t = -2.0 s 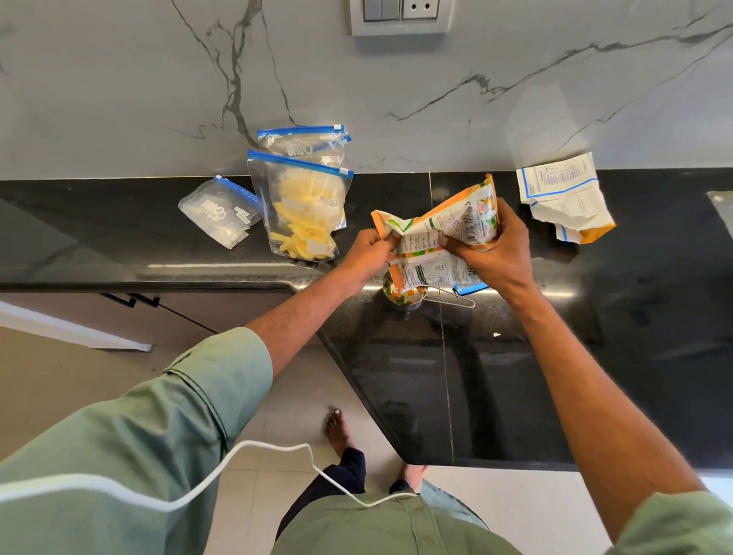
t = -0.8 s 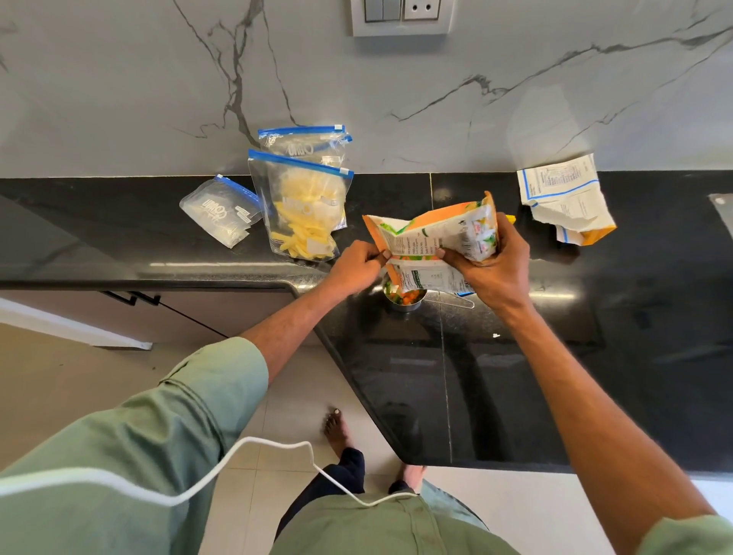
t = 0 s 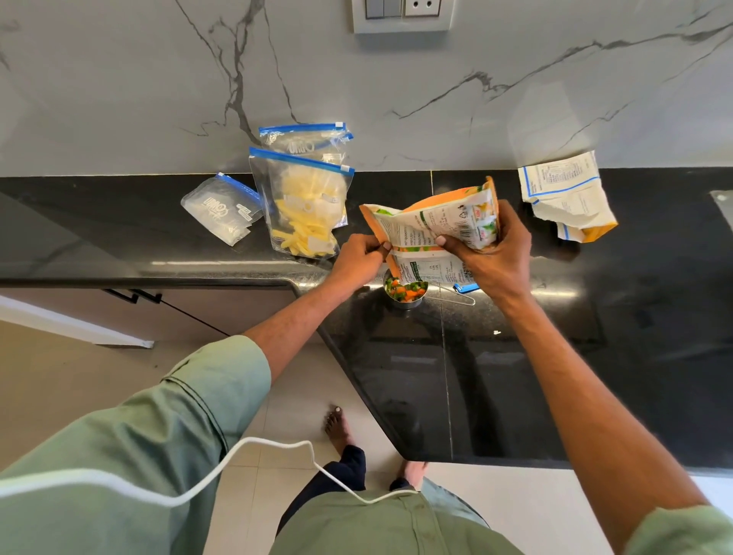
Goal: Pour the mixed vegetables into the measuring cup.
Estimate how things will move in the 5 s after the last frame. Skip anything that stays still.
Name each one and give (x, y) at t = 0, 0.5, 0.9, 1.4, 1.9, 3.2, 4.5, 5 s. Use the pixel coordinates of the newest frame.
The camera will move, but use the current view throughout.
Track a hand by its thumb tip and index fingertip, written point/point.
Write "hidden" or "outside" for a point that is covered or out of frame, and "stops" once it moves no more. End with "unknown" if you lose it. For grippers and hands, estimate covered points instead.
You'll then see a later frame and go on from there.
orange and white mixed vegetables package: (435, 233) (436, 238) (431, 240) (433, 232) (437, 232) (430, 244) (466, 257) (472, 252)
left hand: (386, 241)/(393, 243) (388, 257)/(393, 263) (390, 254)/(395, 257) (386, 249)/(390, 253) (386, 244)/(392, 239) (390, 260)/(394, 248) (429, 222)/(427, 226) (436, 204)/(431, 210)
right hand: (442, 237)/(472, 213) (443, 243)/(470, 222) (442, 240)/(468, 223) (444, 232)/(472, 218) (450, 234)/(479, 221) (434, 264)/(462, 240) (480, 256)/(462, 259) (490, 250)/(460, 258)

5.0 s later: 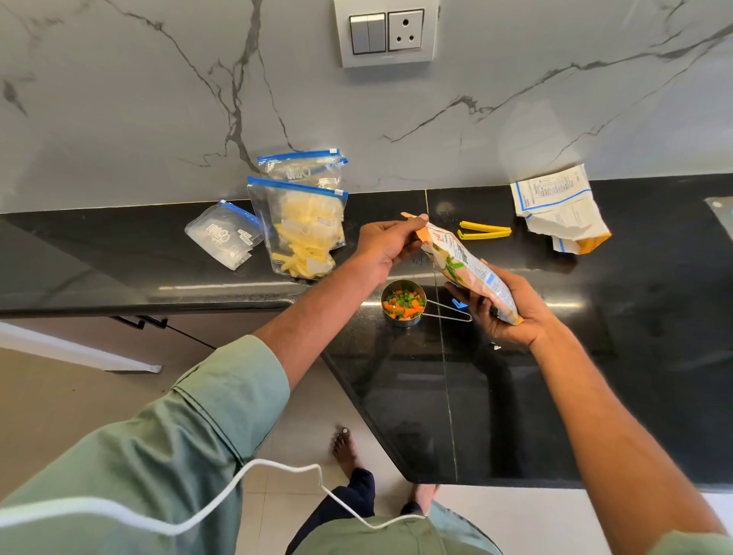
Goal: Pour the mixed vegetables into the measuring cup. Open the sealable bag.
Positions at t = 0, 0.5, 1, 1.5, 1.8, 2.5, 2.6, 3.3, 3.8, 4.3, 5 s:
orange and white mixed vegetables package: (466, 269) (461, 258) (411, 247) (412, 248) (412, 250) (423, 254) (422, 256) (424, 255) (420, 253) (425, 243) (415, 229)
left hand: (427, 224)/(423, 230) (426, 216)/(422, 223) (406, 209)/(407, 215) (413, 213)/(412, 223) (414, 213)/(412, 221) (426, 240)/(439, 227) (428, 243)/(437, 233) (434, 231)/(441, 226) (425, 224)/(429, 218) (439, 252)/(428, 236) (439, 255)/(433, 248)
right hand: (484, 266)/(455, 276) (488, 246)/(465, 264) (448, 258)/(449, 242) (425, 274)/(437, 252) (431, 275)/(444, 261) (436, 262)/(448, 257) (442, 262)/(453, 257) (428, 272)/(447, 255) (431, 275)/(440, 263) (441, 266)/(450, 264) (439, 270)/(447, 263)

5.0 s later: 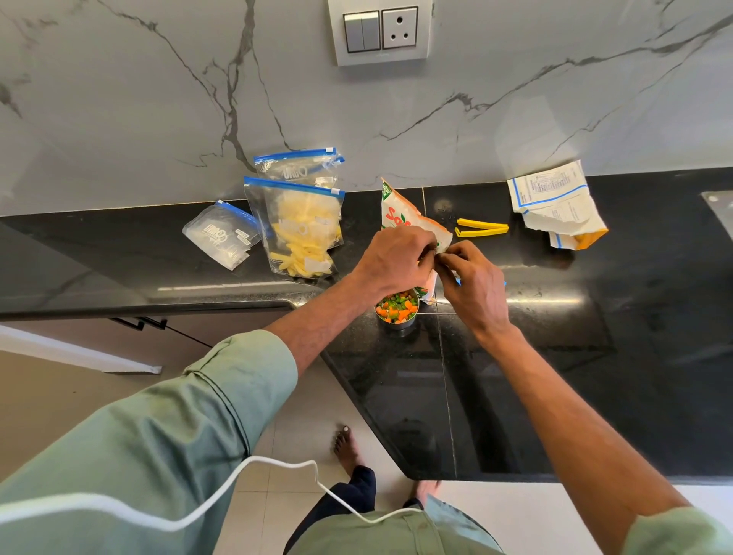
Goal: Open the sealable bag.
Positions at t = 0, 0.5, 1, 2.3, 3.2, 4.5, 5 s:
orange and white mixed vegetables package: (412, 227) (416, 231) (418, 249) (442, 250) (441, 260) (426, 260) (428, 271)
left hand: (436, 253)/(430, 246) (422, 244)/(412, 241) (427, 251)/(450, 215) (409, 214)/(413, 225) (392, 270)/(396, 266) (380, 280)/(384, 272) (382, 283)/(389, 274)
right hand: (437, 267)/(444, 260) (435, 276)/(432, 265) (430, 275)/(434, 265) (457, 265)/(451, 253) (452, 282)/(475, 239) (433, 278)/(453, 247) (433, 280)/(456, 252)

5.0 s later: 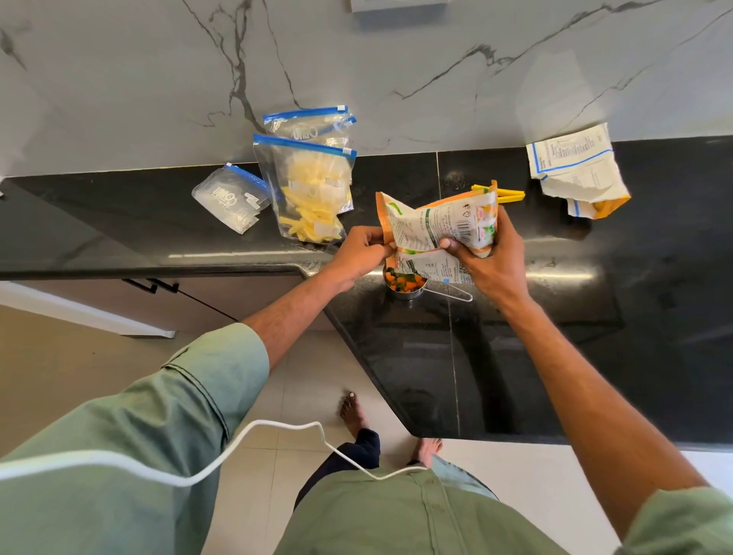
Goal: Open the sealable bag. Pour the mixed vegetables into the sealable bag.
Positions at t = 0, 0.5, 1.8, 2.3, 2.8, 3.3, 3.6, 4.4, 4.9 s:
orange and white mixed vegetables package: (440, 235) (435, 229) (455, 226) (464, 229) (457, 215) (427, 150) (400, 156) (387, 151) (378, 148)
clear sealable bag with blue zipper: (231, 197) (231, 197) (231, 197) (231, 197) (231, 197) (231, 197) (231, 197) (231, 197) (225, 179)
left hand: (392, 247)/(399, 239) (387, 242)/(393, 237) (404, 228)/(406, 230) (415, 216)/(416, 213) (416, 171)/(418, 169) (417, 99)/(420, 101) (395, 114)/(392, 116) (214, 168)/(197, 154) (248, 206)/(231, 202)
right hand: (445, 243)/(469, 215) (450, 227)/(474, 209) (475, 207)/(487, 203) (488, 211)/(488, 222) (479, 205)/(458, 215) (466, 221)/(456, 235) (444, 247)/(453, 259) (379, 213)/(405, 191) (381, 213)/(401, 193)

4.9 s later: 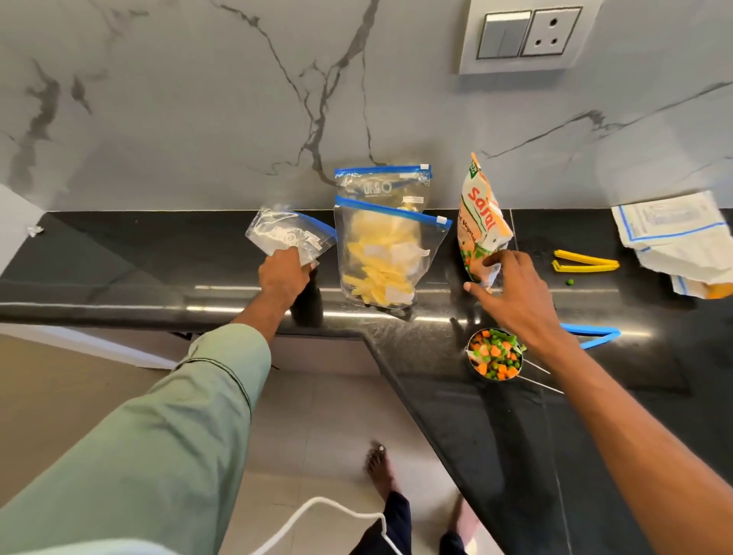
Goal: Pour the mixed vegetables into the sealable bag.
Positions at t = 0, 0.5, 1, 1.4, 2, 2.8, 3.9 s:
orange and white mixed vegetables package: (481, 221) (477, 220) (472, 213) (427, 218) (451, 251) stops
clear sealable bag with blue zipper: (290, 235) (305, 224) (265, 171) (266, 160) (244, 164) (294, 192) (344, 140)
clear sealable bag with blue zipper: (290, 235) (305, 224) (259, 173) (258, 163) (232, 166) (272, 198) (256, 203)
left hand: (309, 262)/(290, 256) (297, 219)/(285, 221) (243, 190)/(255, 195) (261, 181)/(246, 189) (214, 167)/(228, 184) (246, 165)/(264, 197) (249, 192)/(235, 195)
right hand: (469, 286)/(490, 264) (472, 279)/(497, 271) (458, 250)/(489, 230) (376, 238)/(401, 209) (324, 239)/(335, 191) (350, 201)/(359, 179) (387, 132)/(376, 137)

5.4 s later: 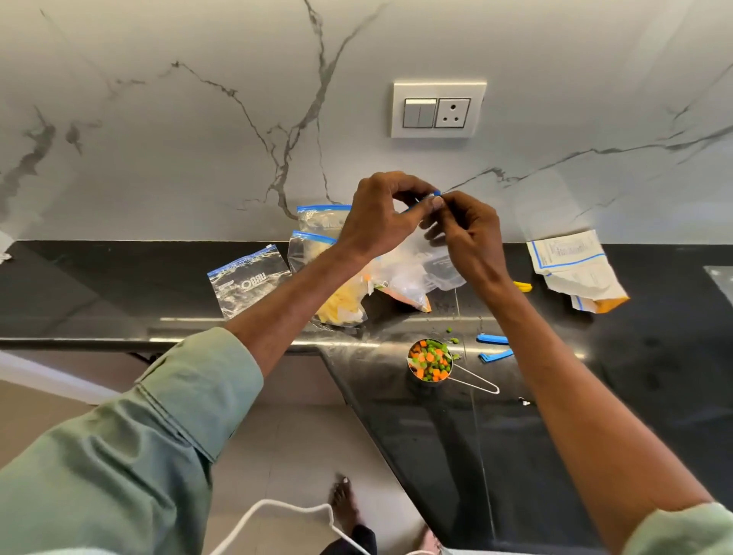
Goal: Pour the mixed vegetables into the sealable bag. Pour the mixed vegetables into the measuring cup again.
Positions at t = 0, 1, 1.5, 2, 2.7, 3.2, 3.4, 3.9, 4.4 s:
clear sealable bag with blue zipper: (419, 254) (476, 248) (468, 254) (441, 271) (474, 247) (440, 287) (446, 278) (450, 266) (426, 282)
left hand: (439, 198)/(432, 194) (464, 223)/(464, 220) (455, 219)/(454, 220) (447, 214)/(450, 224) (443, 250)/(429, 236) (442, 243)/(425, 214) (446, 247)/(432, 217) (448, 260)/(434, 228) (397, 230)/(402, 247)
right hand: (442, 205)/(428, 212) (517, 182)/(499, 193) (486, 210)/(496, 219) (440, 245)/(442, 231) (477, 226)/(479, 242) (451, 238)/(451, 238) (452, 245)/(449, 248) (455, 264)/(453, 262) (500, 269)/(498, 265)

